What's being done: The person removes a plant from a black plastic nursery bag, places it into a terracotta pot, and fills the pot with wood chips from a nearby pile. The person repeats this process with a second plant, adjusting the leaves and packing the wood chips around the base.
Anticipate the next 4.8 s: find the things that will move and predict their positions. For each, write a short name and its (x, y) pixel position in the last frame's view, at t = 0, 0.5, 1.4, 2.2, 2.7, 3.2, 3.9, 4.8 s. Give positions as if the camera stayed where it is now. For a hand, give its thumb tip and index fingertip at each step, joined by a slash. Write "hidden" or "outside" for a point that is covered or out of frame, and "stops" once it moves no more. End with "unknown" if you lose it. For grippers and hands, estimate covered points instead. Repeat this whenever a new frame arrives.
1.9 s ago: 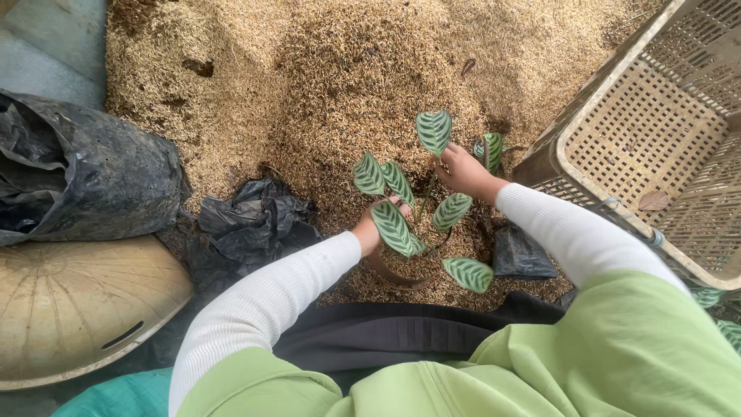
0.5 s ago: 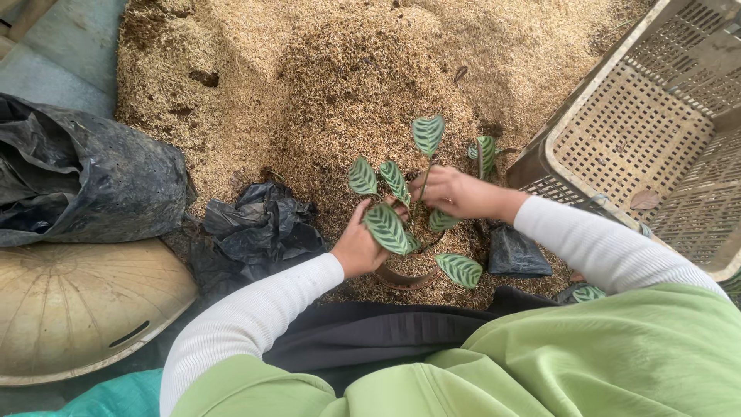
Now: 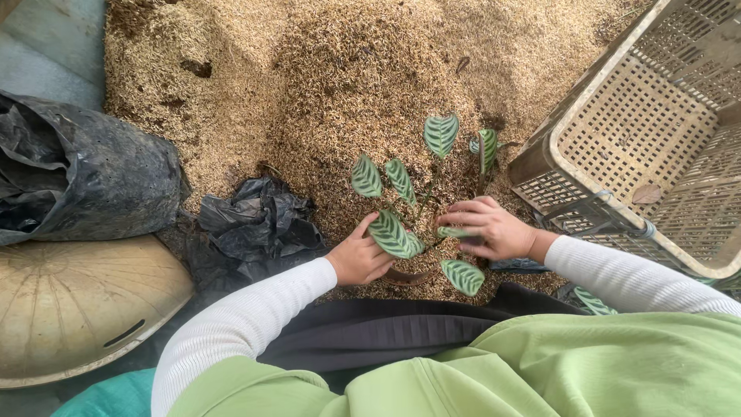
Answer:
left hand: (389, 263)/(401, 249) (405, 258)/(411, 235) (406, 234)/(396, 185) (390, 254)/(396, 231) (391, 265)/(402, 244) (392, 255)/(408, 229) (384, 238)/(392, 212) (393, 232)/(402, 202)
right hand: (460, 248)/(438, 231) (449, 178)/(439, 175) (417, 196)/(399, 191) (450, 237)/(430, 218) (455, 256)/(440, 232) (450, 259)/(427, 237) (448, 252)/(432, 209) (445, 232)/(413, 206)

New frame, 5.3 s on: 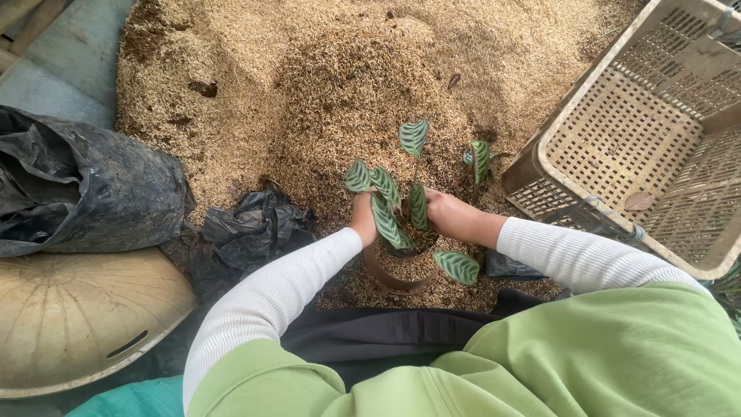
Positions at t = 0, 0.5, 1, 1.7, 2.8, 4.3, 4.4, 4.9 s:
left hand: (381, 191)/(387, 199) (395, 227)/(395, 212) (383, 259)/(397, 252) (389, 253)/(398, 243) (388, 208)/(389, 201) (397, 248)/(404, 241) (397, 249)/(405, 243) (394, 245)/(396, 227)
right hand: (433, 218)/(414, 217) (445, 230)/(428, 220) (447, 261)/(418, 249) (450, 256)/(429, 243) (432, 222)/(409, 210) (440, 250)/(418, 239) (440, 250)/(422, 237) (443, 237)/(437, 227)

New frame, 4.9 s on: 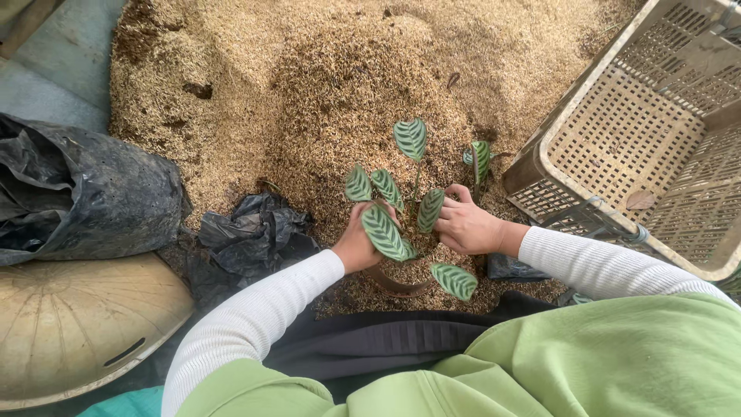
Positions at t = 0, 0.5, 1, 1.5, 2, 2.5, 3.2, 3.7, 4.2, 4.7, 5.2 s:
left hand: (393, 246)/(395, 228) (386, 194)/(392, 199) (368, 182)/(383, 187) (359, 195)/(368, 202) (401, 225)/(407, 226) (395, 211)/(393, 218) (387, 225)/(390, 224) (389, 241)/(386, 228) (399, 230)/(400, 226) (397, 229)/(396, 220) (392, 261)/(396, 244)
right hand: (443, 238)/(436, 228) (438, 221)/(432, 220) (451, 182)/(444, 176) (443, 189)/(422, 179) (438, 223)/(431, 216) (426, 234)/(418, 233) (427, 216)/(421, 207) (437, 240)/(421, 214) (419, 240)/(415, 216) (419, 243)/(414, 215) (447, 257)/(442, 243)

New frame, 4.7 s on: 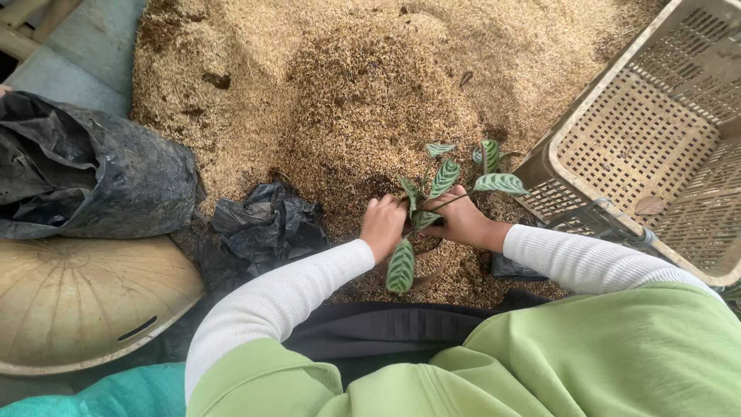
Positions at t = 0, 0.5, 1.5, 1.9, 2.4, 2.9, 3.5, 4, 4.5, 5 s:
striped-leaf plant in black nursery bag: (418, 215) (422, 219) (425, 217) (424, 210) (424, 210) (426, 202) (425, 215) stops
left hand: (402, 223)/(402, 214) (397, 254)/(401, 237) (401, 253)/(407, 242) (401, 251)/(411, 237) (412, 264)/(431, 231) (422, 213)/(435, 205) (419, 249)/(432, 223) (389, 256)/(404, 229) (402, 229)/(396, 210) (395, 233)/(406, 204)
right hand: (423, 238)/(420, 210) (451, 252)/(447, 238) (451, 245)/(438, 233) (469, 224)/(448, 215) (405, 167)/(403, 153) (464, 207)/(456, 207) (440, 271)/(416, 248) (441, 247)/(429, 207) (450, 223)/(431, 203) (447, 226)/(421, 209)

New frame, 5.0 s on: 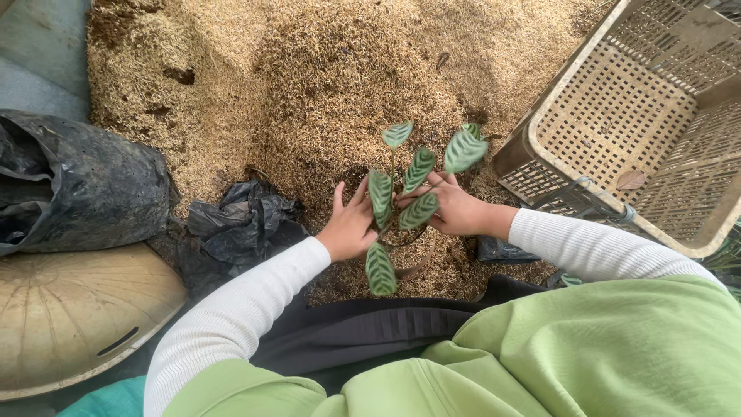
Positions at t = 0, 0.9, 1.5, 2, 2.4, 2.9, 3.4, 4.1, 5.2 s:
striped-leaf plant in black nursery bag: (402, 211) (387, 220) (385, 218) (391, 219) (393, 216) (396, 213) (397, 209) (405, 226) (400, 210)
left hand: (376, 228)/(386, 198) (374, 255)/(378, 236) (380, 250)/(384, 240) (381, 245)/(390, 236) (372, 220)/(374, 204) (376, 228)/(388, 223) (396, 239)/(391, 211) (378, 246)/(372, 210) (378, 242)/(379, 237)
right hand: (428, 218)/(401, 202) (434, 248)/(406, 241) (426, 249)/(402, 233) (425, 244)/(407, 233) (426, 235)/(405, 205) (425, 246)/(403, 221) (413, 239)/(410, 220) (444, 237)/(425, 215) (428, 247)/(414, 236)

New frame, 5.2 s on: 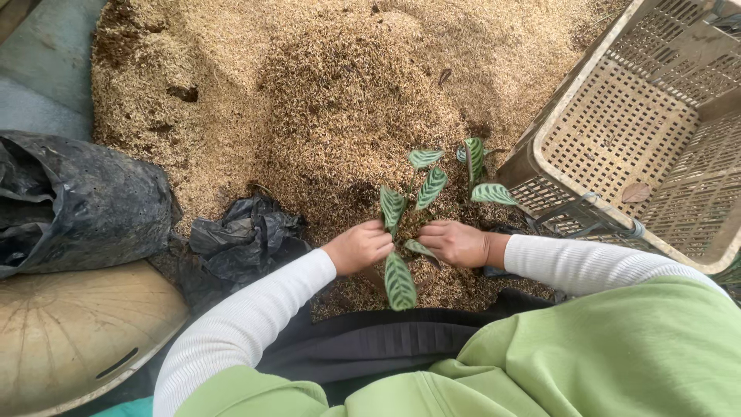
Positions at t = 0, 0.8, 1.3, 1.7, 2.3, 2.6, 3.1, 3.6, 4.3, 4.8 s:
striped-leaf plant in black nursery bag: (412, 226) (406, 220) (450, 186) (697, 135) (664, 226) (661, 219) (662, 208) stops
small black plastic nursery bag: (501, 269) (501, 269) (501, 269) (501, 269) (501, 269) (501, 269) (501, 269) (526, 259) (358, 277) (336, 239)
left hand: (385, 254)/(386, 249) (378, 224)/(376, 214) (424, 185)/(417, 176) (430, 227)/(430, 232) (410, 248)/(414, 247) (410, 246)/(411, 245) (389, 226)/(375, 231) (343, 261)/(331, 255) (360, 218)/(352, 202) (339, 224)/(350, 208)
right hand: (434, 260)/(420, 248) (431, 225)/(425, 208) (473, 187)/(462, 169) (720, 159)/(730, 150) (666, 226)/(671, 229) (664, 225)/(669, 232) (615, 218)/(627, 215) (526, 256)/(491, 233) (407, 192)/(405, 185) (390, 193)/(381, 181)

